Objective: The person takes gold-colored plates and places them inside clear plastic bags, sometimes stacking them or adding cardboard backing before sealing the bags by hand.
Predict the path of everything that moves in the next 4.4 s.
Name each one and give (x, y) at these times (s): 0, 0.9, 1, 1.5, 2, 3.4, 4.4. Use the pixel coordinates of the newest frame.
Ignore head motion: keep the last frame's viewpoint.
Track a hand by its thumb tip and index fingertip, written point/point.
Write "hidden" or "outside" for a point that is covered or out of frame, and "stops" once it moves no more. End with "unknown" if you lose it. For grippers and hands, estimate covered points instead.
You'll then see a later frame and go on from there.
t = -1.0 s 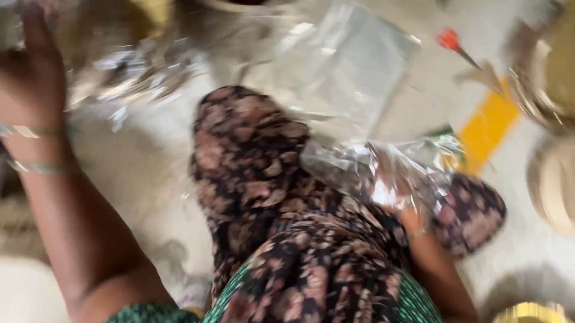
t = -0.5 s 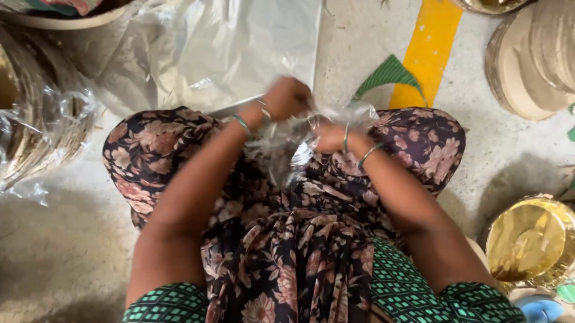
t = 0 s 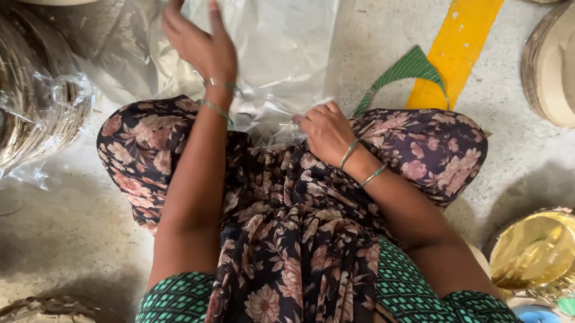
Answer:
crumpled clear plastic bag: (274, 121) (296, 131) (291, 129) (277, 138) (273, 147) (277, 142) (279, 138)
left hand: (213, 10)/(184, 7) (272, 97)/(261, 75) (264, 100)/(256, 80) (274, 149)/(285, 102) (280, 195)/(276, 146) (290, 144)/(306, 149) (275, 133)/(280, 141)
right hand: (310, 130)/(295, 117) (321, 88)/(314, 65) (321, 120)/(306, 82) (307, 176)/(301, 171) (334, 143)/(318, 133) (310, 152)/(305, 142) (297, 194)/(300, 187)

